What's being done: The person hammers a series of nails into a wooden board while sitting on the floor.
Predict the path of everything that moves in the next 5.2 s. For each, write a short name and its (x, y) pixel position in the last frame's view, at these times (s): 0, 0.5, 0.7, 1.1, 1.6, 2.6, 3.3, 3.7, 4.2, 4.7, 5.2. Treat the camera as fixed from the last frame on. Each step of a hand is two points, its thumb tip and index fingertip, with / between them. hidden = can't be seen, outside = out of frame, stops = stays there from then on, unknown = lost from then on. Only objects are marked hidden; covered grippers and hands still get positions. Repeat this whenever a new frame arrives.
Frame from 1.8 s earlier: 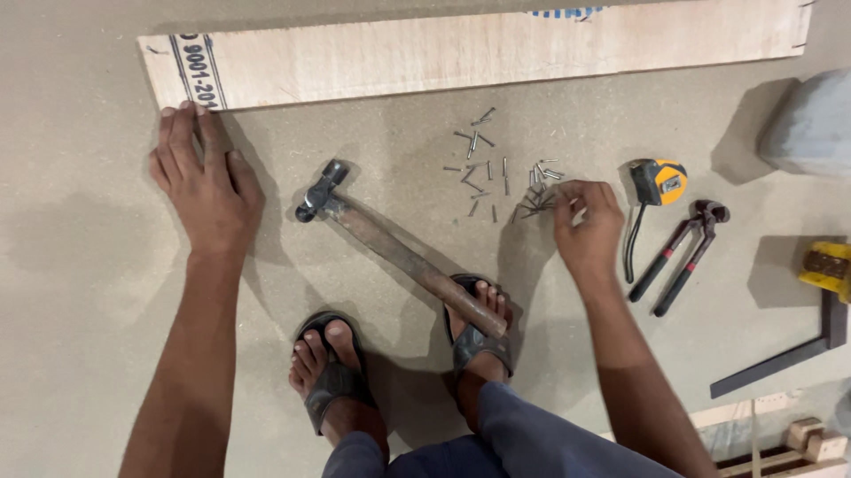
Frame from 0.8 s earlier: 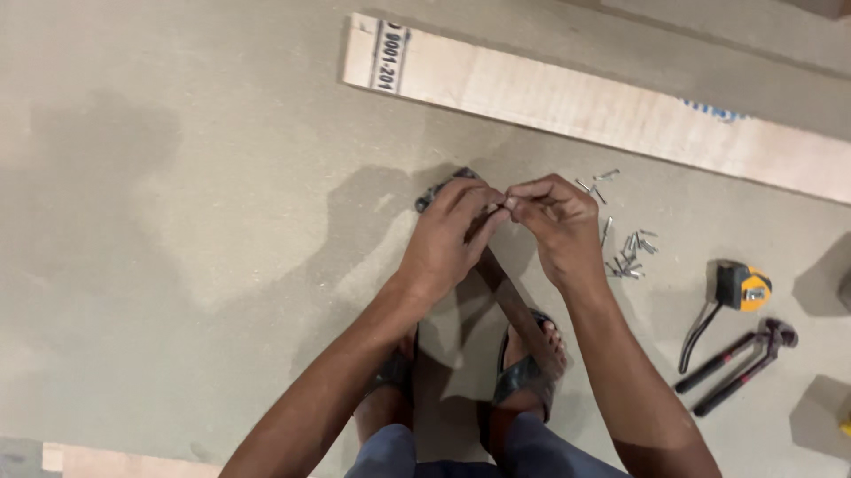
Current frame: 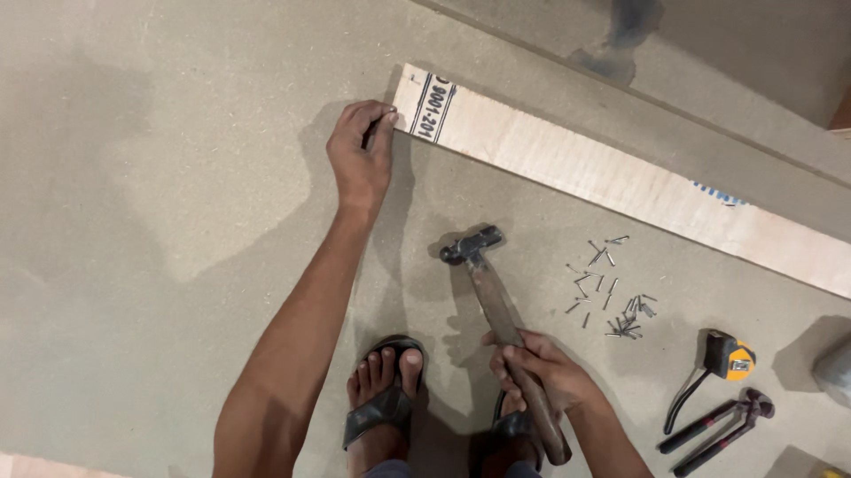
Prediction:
ball-peen hammer with wooden handle: (503, 325) (500, 207) (489, 189) (488, 172) (528, 186) (527, 297) (512, 283) (517, 308) (538, 301) (670, 363) (675, 337)
long plywood board with printed lettering: (636, 187) (636, 187) (636, 187) (636, 187) (636, 187) (590, 172) (596, 182) stops
small steel nail: (395, 112) (404, 115) (404, 117) (403, 116) (379, 125) stops
small steel nail: hidden hidden hidden hidden hidden hidden hidden (625, 254) (474, 184) (665, 222) (668, 217)
left hand: (392, 114)/(389, 107) (405, 124)/(400, 116) (406, 126)/(400, 119) (407, 124)/(401, 116) (414, 131)/(390, 109) (326, 87)/(302, 43) (598, 266)/(603, 252) (598, 257)/(604, 245) (465, 178)/(461, 165) (646, 220)/(646, 215) (643, 213)/(646, 209)
right hand: (505, 353)/(488, 344) (507, 269)/(523, 235) (503, 251)/(517, 222) (496, 237)/(512, 218) (505, 252)/(522, 236) (522, 342)/(525, 349) (518, 339)/(509, 335) (515, 339)/(508, 334) (525, 325)/(525, 330) (642, 389)/(637, 395) (655, 372)/(649, 373)

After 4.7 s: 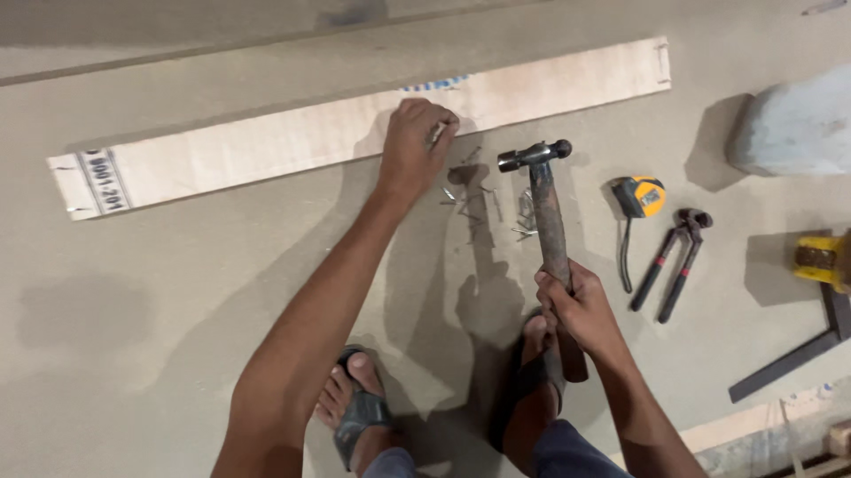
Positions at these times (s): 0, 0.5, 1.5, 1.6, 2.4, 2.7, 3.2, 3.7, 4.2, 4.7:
ball-peen hammer with wooden handle: (552, 242) (551, 214) (584, 166) (507, 168) (529, 167) (552, 174) (524, 171) (507, 176) (449, 172) (429, 139)
small steel nail: hidden hidden hidden hidden hidden hidden (396, 140) (325, 86) stops
left hand: (454, 126)/(450, 121) (455, 120)/(453, 115) (427, 166)/(428, 140) (407, 182)/(412, 156) (425, 173)/(430, 151) (432, 178)/(441, 158) (391, 154)/(394, 143) (333, 99)/(330, 89) (336, 105)/(331, 94) (338, 104)/(335, 94)
right hand: (539, 278)/(539, 286) (548, 256)/(544, 259) (560, 213)/(580, 194) (526, 211)/(546, 189) (519, 214)/(532, 208) (538, 227)/(541, 225) (513, 215)/(514, 217) (497, 221)/(495, 216) (453, 211)/(464, 207) (435, 184)/(448, 176)

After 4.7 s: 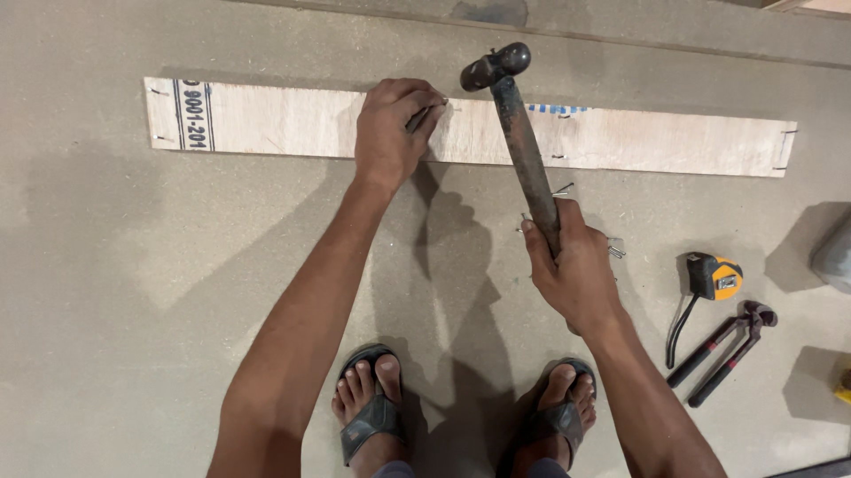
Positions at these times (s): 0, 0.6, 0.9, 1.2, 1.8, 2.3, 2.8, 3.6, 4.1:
ball-peen hammer with wooden handle: (532, 175) (506, 175) (576, 185) (519, 181) (569, 170) (666, 204) (628, 206) (581, 207) (550, 211)
long plywood board with printed lettering: (476, 131) (476, 131) (476, 131) (476, 131) (476, 131) (545, 127) (559, 125) stops
small steel nail: (445, 101) (443, 104) (441, 105) (441, 109) (531, 102) stops
left hand: (436, 110)/(436, 99) (436, 113)/(436, 101) (433, 115)/(435, 102) (432, 118)/(433, 105) (411, 133)/(403, 72) (435, 166)/(433, 86) (530, 207)/(536, 189) (407, 80)/(412, 69) (407, 80)/(404, 73)
right hand: (526, 225)/(540, 218) (515, 226)/(527, 218) (534, 238)/(550, 226) (515, 230)/(532, 226) (555, 229)/(562, 226) (628, 255)/(627, 262) (599, 259)/(598, 260) (560, 249)/(557, 251) (530, 249)/(532, 251)

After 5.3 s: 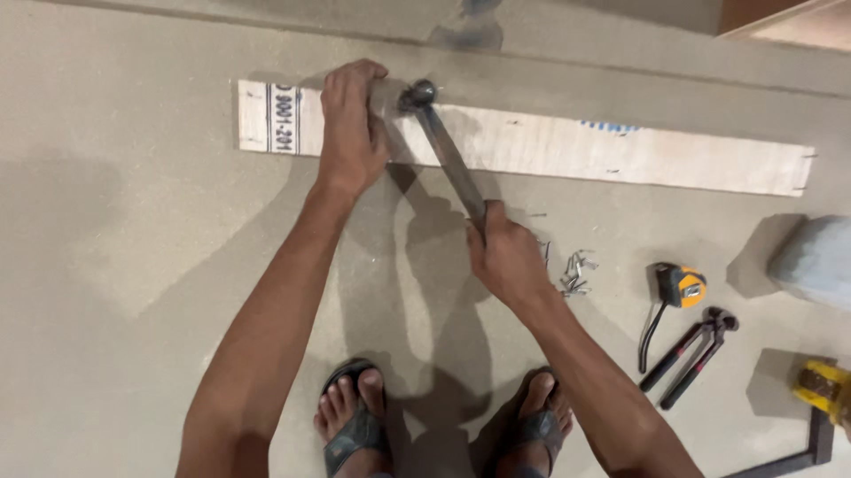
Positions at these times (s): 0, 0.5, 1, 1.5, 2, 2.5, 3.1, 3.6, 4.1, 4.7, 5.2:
ball-peen hammer with wooden handle: (461, 179) (632, 184) (656, 213) (670, 235) (679, 251) (674, 254) (656, 253) (646, 250) (642, 250) (562, 231) (520, 220)
small steel nail: hidden hidden hidden hidden hidden hidden hidden hidden (555, 197) (408, 134) (400, 126)
left hand: (364, 126)/(385, 77) (457, 153)/(473, 127) (544, 230)/(554, 225) (542, 221)/(551, 212) (561, 228)/(569, 223) (560, 243)/(572, 239) (564, 259)/(578, 256) (576, 262)/(581, 250) (550, 200)/(557, 204) (405, 137)/(405, 132) (397, 131)/(398, 124)
right hand: (473, 229)/(488, 224) (605, 230)/(610, 232) (625, 254)/(626, 258) (646, 264)/(643, 265) (654, 273)/(651, 279) (651, 275)/(647, 281) (630, 270)/(629, 274) (620, 265)/(617, 270) (620, 266)/(615, 270) (535, 256)/(541, 265) (506, 257)/(509, 258)

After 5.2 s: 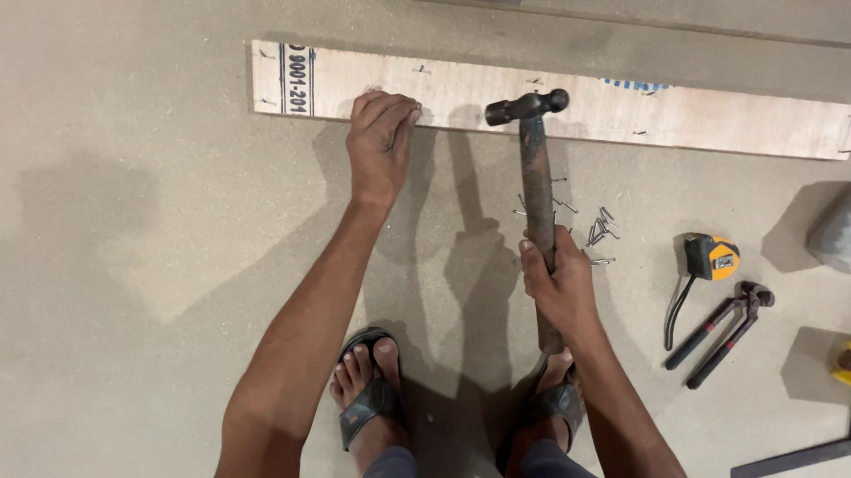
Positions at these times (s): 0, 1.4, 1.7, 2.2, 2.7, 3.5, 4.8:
ball-peen hammer with wooden handle: (539, 206) (550, 196) (484, 177) (482, 266) (480, 262) (489, 279) (501, 199)
long plywood board with printed lettering: (558, 106) (558, 106) (558, 106) (557, 119) (438, 109) stops
small steel nail: (419, 108) (290, 125) stops
small steel nail: hidden hidden hidden hidden hidden (491, 167) (412, 124)
left hand: (415, 113)/(416, 106) (383, 140)/(381, 80) (381, 137)/(378, 78) (414, 115)/(387, 64) (288, 120)/(269, 62) (489, 177)/(492, 164) (412, 132)/(406, 125)
right hand: (524, 243)/(526, 245) (523, 248)/(542, 234) (489, 224)/(503, 214) (484, 301)/(493, 304) (489, 302)/(497, 286) (487, 300)/(495, 290) (504, 255)/(516, 244)

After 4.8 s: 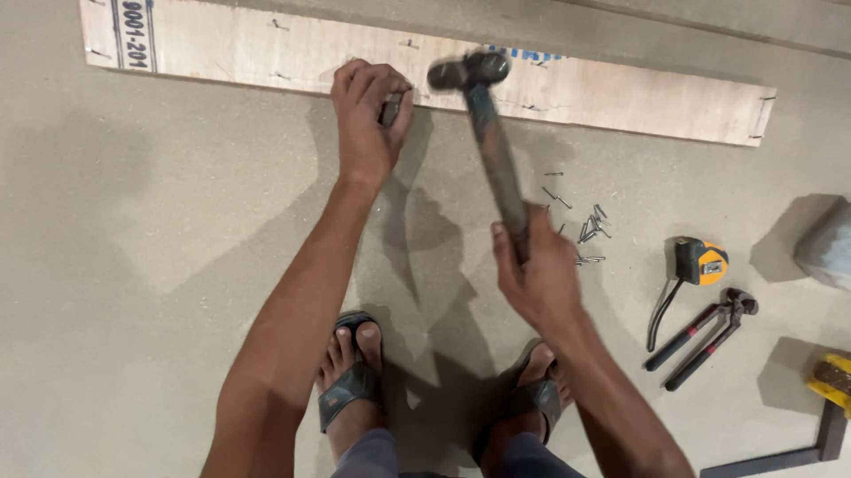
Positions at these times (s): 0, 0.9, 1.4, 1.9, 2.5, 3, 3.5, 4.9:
ball-peen hammer with wooden handle: (499, 173) (492, 155) (485, 179) (478, 271) (489, 280) stops
long plywood board with printed lettering: (439, 74) (439, 74) (439, 74) (332, 75) (274, 79) (307, 92) stops
small steel nail: (410, 89) (403, 100) hidden hidden hidden hidden hidden (261, 100)
small steel nail: hidden hidden hidden hidden hidden (603, 232) (604, 238) (505, 227)
left hand: (409, 97)/(403, 89) (403, 104)/(399, 94) (391, 105)/(383, 54) (290, 86)/(251, 41) (261, 105)/(216, 65) (416, 152)/(421, 108) (452, 190)/(465, 160) (501, 187)/(508, 199)
right hand: (499, 229)/(511, 219) (491, 207)/(505, 205) (488, 228)/(498, 225) (499, 306)/(507, 281) (592, 268)/(609, 242) (612, 242)/(606, 232) (591, 258)/(591, 244) (496, 313)/(510, 300)

